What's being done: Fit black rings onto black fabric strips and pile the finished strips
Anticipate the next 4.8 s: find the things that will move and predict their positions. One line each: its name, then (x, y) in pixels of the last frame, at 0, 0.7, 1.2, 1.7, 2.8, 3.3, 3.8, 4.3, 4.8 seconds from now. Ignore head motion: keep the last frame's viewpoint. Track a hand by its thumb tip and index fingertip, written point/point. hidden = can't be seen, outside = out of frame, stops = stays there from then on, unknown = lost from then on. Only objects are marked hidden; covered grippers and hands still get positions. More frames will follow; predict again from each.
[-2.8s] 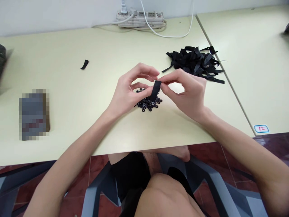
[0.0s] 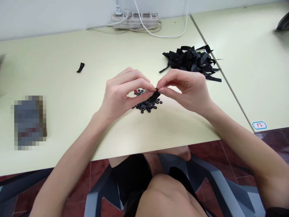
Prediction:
black fabric strip: (155, 96) (155, 96) (157, 95) (158, 96) (72, 67) (72, 71) stops
black fabric strip: hidden hidden hidden hidden hidden hidden (208, 42) (158, 90) (145, 82)
left hand: (155, 92)/(154, 92) (155, 91)/(154, 92) (156, 91)/(154, 89) (157, 93)/(157, 92) (69, 59)/(63, 67) (72, 56)/(71, 62) (125, 69)/(126, 65) (161, 97)/(156, 82) (148, 83)/(145, 84)
right hand: (158, 90)/(156, 90) (156, 98)/(157, 93) (158, 94)/(160, 92) (157, 93)/(155, 94) (156, 94)/(149, 98) (184, 61)/(195, 61) (207, 38)/(211, 48) (162, 89)/(160, 85) (155, 100)/(158, 98)

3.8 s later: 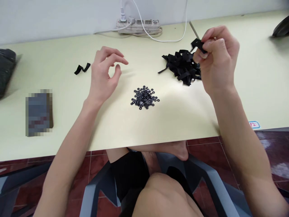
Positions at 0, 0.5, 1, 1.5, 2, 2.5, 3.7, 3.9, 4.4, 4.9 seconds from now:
black fabric strip: (198, 45) (154, 87) (144, 80) (141, 82) (142, 82) (139, 79) (150, 81) (152, 81) (152, 81) (143, 81)
small black ring: hidden hidden hidden (152, 89) (157, 75) (150, 84) (153, 80) (153, 80) (154, 80) hidden
left hand: (125, 67)/(127, 65) (157, 93)/(153, 80) (146, 81)/(144, 82) (147, 81)/(146, 83) (147, 82)/(145, 82) (147, 81)/(145, 79) (155, 84)/(150, 79) (154, 83)/(152, 81) (153, 83)/(151, 82) (143, 83)/(143, 81)
right hand: (197, 42)/(202, 51) (157, 85)/(156, 83) (153, 97)/(156, 96) (151, 93)/(154, 93) (156, 78)/(158, 77) (151, 84)/(151, 88) (156, 81)/(155, 85) (155, 81)/(154, 79) (156, 81)/(154, 84) (155, 88)/(153, 90)

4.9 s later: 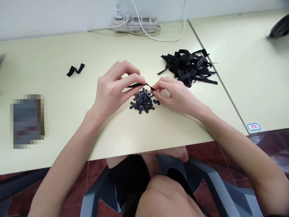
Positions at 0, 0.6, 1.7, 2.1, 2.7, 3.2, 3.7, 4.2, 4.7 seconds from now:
black fabric strip: (143, 84) (144, 86) (143, 87) (145, 88) (145, 88) (145, 88) (149, 91) (148, 88) (148, 88)
small black ring: hidden hidden hidden hidden hidden (156, 95) (157, 84) (153, 86) (153, 86)
left hand: (143, 86)/(142, 84) (142, 86)/(145, 87) (142, 86)/(146, 87) (143, 87)/(147, 89) (143, 87)/(146, 88) (145, 87)/(146, 88) (149, 91)/(150, 91) (149, 88)/(150, 89) (151, 88)/(151, 88)
right hand: (156, 91)/(153, 93) (153, 101)/(153, 101) (156, 94)/(155, 96) (157, 96)/(156, 98) (156, 96)/(155, 96) (158, 96)/(155, 97) (157, 85)/(158, 85) (156, 89)/(155, 90) (156, 88)/(157, 86)

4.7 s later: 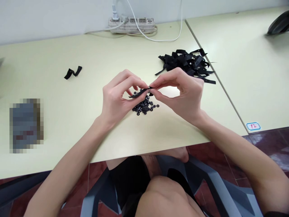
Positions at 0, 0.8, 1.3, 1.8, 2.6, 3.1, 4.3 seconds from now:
black fabric strip: (145, 90) (146, 89) (145, 89) (144, 89) (145, 91) (146, 91) (147, 83)
right hand: (153, 89)/(153, 87) (156, 88)/(155, 91) (156, 87)/(158, 87) (153, 88)/(150, 88) (153, 93)/(151, 93) (155, 92)/(153, 96) (154, 82)/(154, 91)

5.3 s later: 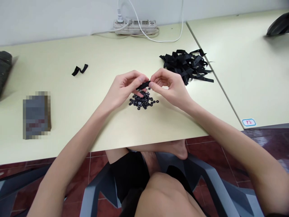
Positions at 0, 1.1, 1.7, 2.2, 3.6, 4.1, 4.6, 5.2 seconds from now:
black fabric strip: (144, 86) (74, 67) (71, 69) stops
black fabric strip: hidden hidden hidden (186, 61) (130, 76) (133, 77) (137, 79) (141, 82)
left hand: (150, 78)/(148, 83) (70, 61)/(69, 62) (111, 63)/(113, 65) (116, 70)/(124, 72) (135, 76)/(133, 80) (138, 77)/(137, 81) (142, 78)/(141, 81) (146, 82)/(148, 82)
right hand: (147, 85)/(152, 85) (149, 86)/(146, 89) (181, 72)/(177, 72) (182, 60)/(183, 65) (150, 84)/(147, 86) (148, 86)/(149, 89) (149, 78)/(148, 80) (147, 83)/(149, 86)

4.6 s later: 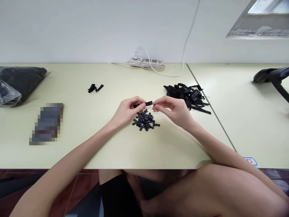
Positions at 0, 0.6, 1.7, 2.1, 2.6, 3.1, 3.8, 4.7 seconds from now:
black fabric strip: (144, 104) (147, 108) (150, 110) (151, 118) (148, 112) (151, 111) (150, 114) (151, 112)
small black ring: hidden hidden hidden hidden hidden (156, 124) (155, 112) (154, 111)
left hand: (148, 104)/(147, 106) (151, 109)/(153, 108) (151, 111)/(154, 111) (155, 120)/(156, 120) (150, 111)/(151, 112) (147, 109)/(149, 112) (153, 114)/(152, 114) (152, 111)/(152, 112)
right hand: (154, 106)/(153, 107) (152, 110)/(153, 111) (155, 109)/(158, 114) (157, 119)/(159, 123) (156, 114)/(156, 115) (160, 123)/(159, 125) (155, 113)/(159, 112) (157, 112)/(157, 112)

